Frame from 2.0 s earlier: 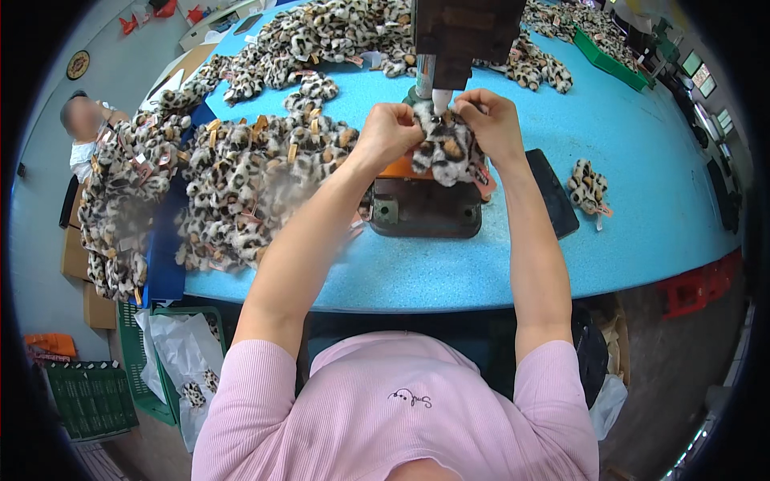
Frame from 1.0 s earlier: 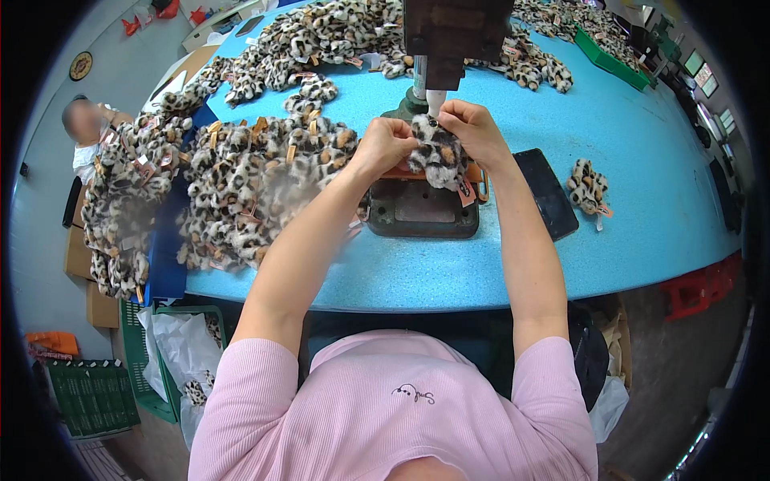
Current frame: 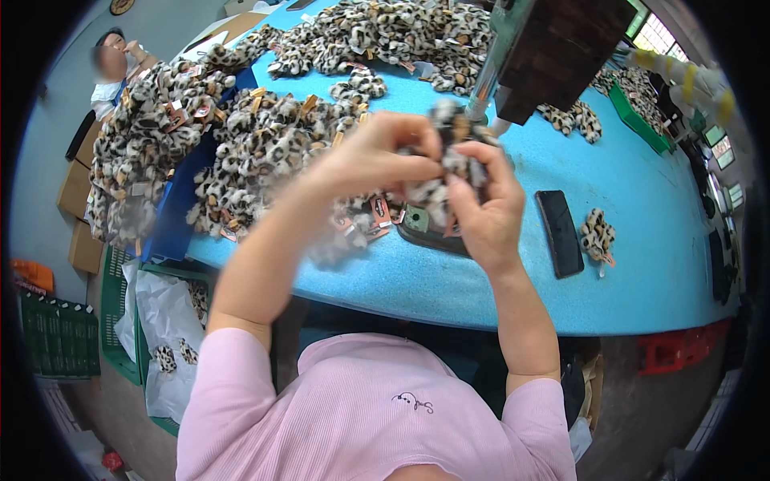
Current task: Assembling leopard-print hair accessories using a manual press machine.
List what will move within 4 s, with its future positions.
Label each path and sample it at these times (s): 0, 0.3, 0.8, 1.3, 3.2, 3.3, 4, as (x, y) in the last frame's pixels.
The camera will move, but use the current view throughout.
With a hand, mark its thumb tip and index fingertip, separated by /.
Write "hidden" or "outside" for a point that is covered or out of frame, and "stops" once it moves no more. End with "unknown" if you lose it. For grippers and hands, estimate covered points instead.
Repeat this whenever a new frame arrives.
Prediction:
leopard-print plush accessory: (452, 159) (380, 147) (380, 147) hidden hidden hidden hidden
leopard-print plush accessory: (357, 88) (355, 86) (361, 73) (457, 212) (470, 181) (469, 181) (478, 193)
left hand: (436, 170)/(429, 164) (330, 86)/(328, 82) (354, 61)/(371, 48) (446, 174)/(438, 179) (486, 168)/(476, 153) (485, 170)/(477, 154) (516, 177)/(512, 163)
right hand: (454, 177)/(456, 153) (348, 201)/(355, 159) (442, 172)/(447, 161) (500, 181)/(480, 173) (486, 137)/(476, 138) (485, 140)/(483, 145) unknown

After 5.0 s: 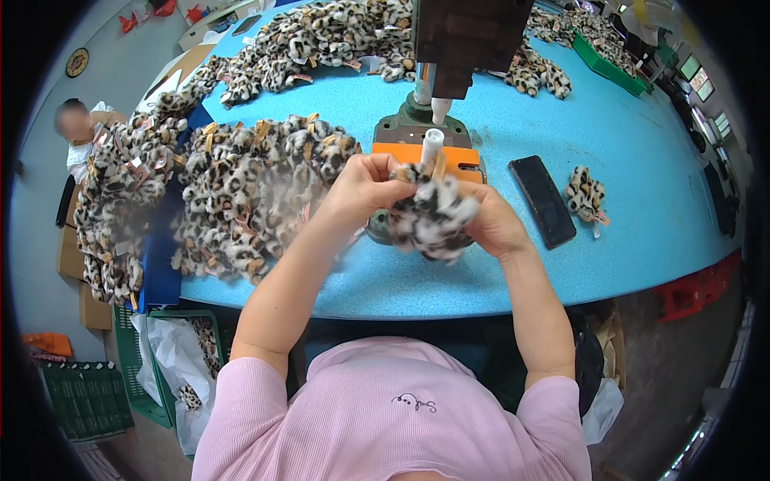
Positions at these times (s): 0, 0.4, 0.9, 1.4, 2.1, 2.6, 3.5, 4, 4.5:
leopard-print plush accessory: (432, 213) (428, 212) (428, 166) (434, 165) (432, 164) (434, 165) (451, 153) (437, 158) (442, 161)
left hand: (412, 187)/(400, 186) (410, 182)/(400, 179) (407, 137)/(409, 128) (420, 138)/(415, 135) (410, 150)/(413, 152) (415, 152)/(420, 153) (422, 133)/(422, 133) (418, 141)/(416, 140) (414, 147)/(413, 150)
right hand: (463, 175)/(444, 189) (449, 183)/(439, 173) (454, 147)/(451, 137) (441, 145)/(442, 138) (447, 138)/(448, 136) (446, 120)/(444, 129) (467, 136)/(456, 130) (460, 129)/(461, 128) (441, 121)/(437, 126)

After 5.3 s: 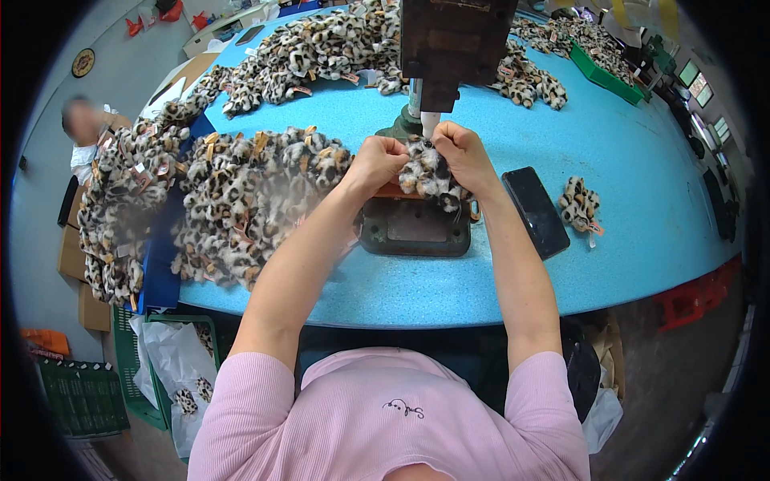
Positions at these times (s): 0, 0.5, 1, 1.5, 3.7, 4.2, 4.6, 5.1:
leopard-print plush accessory: hidden hidden hidden hidden (366, 181) (418, 225) (419, 177) (422, 169)
press lever wrapped in white cloth and yellow tape: (644, 12) (644, 12) (577, 172) (639, 16) stops
left hand: (408, 160)/(406, 162) (412, 158)/(411, 160) (408, 159)/(408, 161) (424, 153)/(421, 150) (322, 158)/(334, 159) (415, 202)/(405, 197) (413, 153)/(395, 156) (408, 137)/(393, 144)
right hand: (432, 138)/(434, 145) (463, 128)/(453, 136) (663, 254)/(655, 216) (443, 161)/(448, 145) (367, 193)/(387, 139) (445, 202)/(444, 199) (443, 155)/(443, 152) (428, 160)/(431, 151)

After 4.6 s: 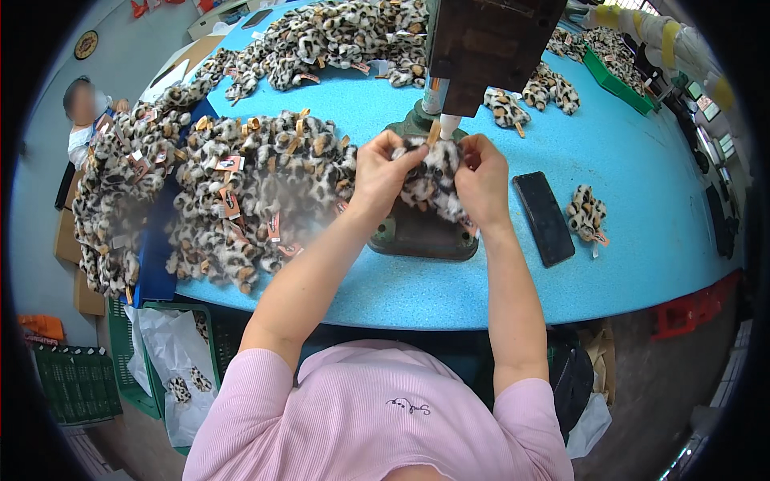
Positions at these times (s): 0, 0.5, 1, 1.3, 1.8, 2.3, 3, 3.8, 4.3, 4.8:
leopard-print plush accessory: (431, 177) (433, 168) (430, 178) (430, 175) (433, 176) (434, 178) (435, 178) (435, 220) (432, 172) (442, 197)
press lever wrapped in white cloth and yellow tape: (668, 36) (668, 36) (668, 36) (668, 36) (668, 36) (668, 36) (664, 181) (688, 53) stops
left hand: (427, 151)/(407, 154) (421, 134)/(406, 140) (438, 148)/(440, 146) (447, 165)/(442, 153) (450, 167)/(442, 152) (452, 165)/(445, 149) (419, 155)/(407, 147) (417, 196)/(406, 194) (406, 144)/(413, 139) (423, 175)/(431, 172)
right hand: (457, 155)/(457, 152) (441, 159)/(444, 149) (435, 169)/(443, 160) (458, 132)/(452, 130) (444, 137)/(443, 142) (451, 138)/(451, 143) (636, 191)/(606, 174) (450, 195)/(443, 197) (452, 151)/(453, 146) (452, 164)/(456, 162)

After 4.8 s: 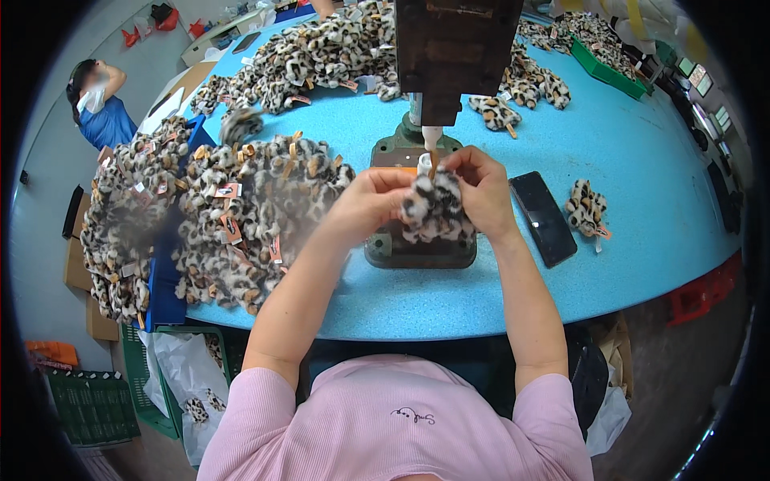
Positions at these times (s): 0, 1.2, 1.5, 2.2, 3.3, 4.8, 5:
leopard-print plush accessory: (434, 207) (431, 188) (435, 186) (426, 187) (426, 183) (439, 175) (439, 179)
left hand: (413, 187)/(421, 183) (412, 164)/(408, 155) (415, 159)/(411, 153) (414, 171)/(417, 160) (422, 169)/(421, 166) (415, 159)/(412, 161) (412, 168)/(409, 169)
right hand: (442, 173)/(446, 171) (437, 156)/(445, 157) (434, 149)/(444, 153) (440, 193)/(445, 181) (586, 84)/(567, 72) (448, 139)/(455, 150) (445, 143)/(445, 143)

